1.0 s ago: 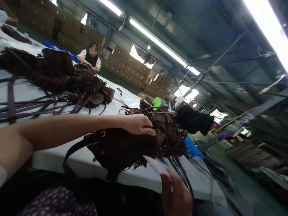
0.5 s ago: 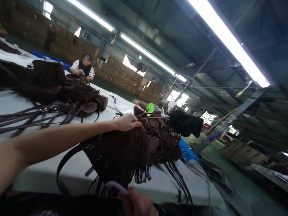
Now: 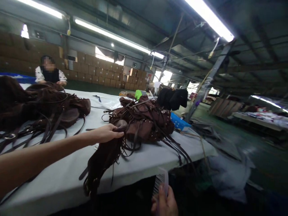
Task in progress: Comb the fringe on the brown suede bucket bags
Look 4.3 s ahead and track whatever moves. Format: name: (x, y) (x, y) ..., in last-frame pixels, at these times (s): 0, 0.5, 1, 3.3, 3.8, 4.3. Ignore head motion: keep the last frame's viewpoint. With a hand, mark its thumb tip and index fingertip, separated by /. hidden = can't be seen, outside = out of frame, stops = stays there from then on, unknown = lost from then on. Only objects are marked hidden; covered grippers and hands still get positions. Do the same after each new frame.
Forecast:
brown suede fringed bucket bag: (104, 156) (124, 197) hidden hidden hidden hidden
pale lilac plastic comb: (123, 177) (130, 174) outside (121, 168) (78, 157) (138, 159)
left hand: (126, 133)/(119, 139) (131, 165)/(131, 172) unknown

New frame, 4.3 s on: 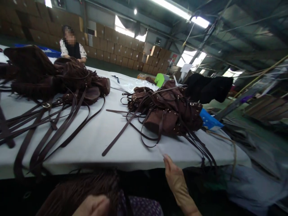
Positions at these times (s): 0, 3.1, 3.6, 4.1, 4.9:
brown suede fringed bucket bag: hidden hidden hidden (104, 139) (97, 140)
pale lilac plastic comb: (162, 154) (148, 196) (177, 161) (148, 135) (166, 145)
right hand: (162, 158)/(158, 154) (156, 214)/(151, 198) (185, 170)/(179, 157) (152, 135)/(146, 127) (173, 152)/(169, 147)

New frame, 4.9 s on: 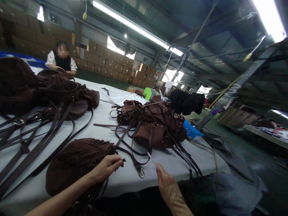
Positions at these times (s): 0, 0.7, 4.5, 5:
brown suede fringed bucket bag: (79, 165) (81, 168) outside outside
pale lilac plastic comb: (154, 162) (128, 188) outside outside
left hand: (123, 161)/(120, 167) (125, 165)/(125, 168) (112, 206)/(120, 200) unknown
right hand: (160, 169)/(157, 164) (123, 173)/(121, 178) outside/(141, 203) outside/(131, 204)

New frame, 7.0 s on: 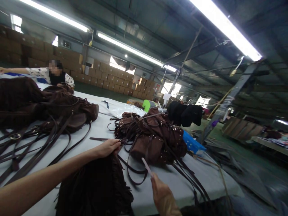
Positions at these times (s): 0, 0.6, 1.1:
brown suede fringed bucket bag: (94, 187) (114, 183) (98, 204)
pale lilac plastic comb: (148, 169) (135, 160) hidden
left hand: (123, 141)/(118, 149) (123, 159)/(126, 153) (111, 187)/(110, 185)
right hand: (154, 177)/(150, 173) (138, 160)/(135, 153) unknown

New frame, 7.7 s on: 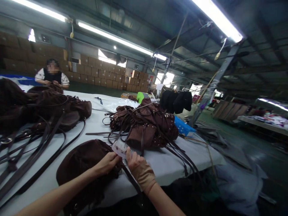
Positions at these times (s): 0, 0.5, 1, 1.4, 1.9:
brown suede fringed bucket bag: (86, 168) (83, 172) (86, 176) (80, 178) (82, 186)
pale lilac plastic comb: (126, 155) (148, 158) (146, 170) (144, 180) (114, 189)
left hand: (124, 157)/(124, 160) (122, 156)/(122, 159) (93, 185)/(97, 171) (85, 183)/(89, 179) (77, 195)/(90, 191)
right hand: (132, 158)/(127, 148) (152, 167)/(149, 163) unknown

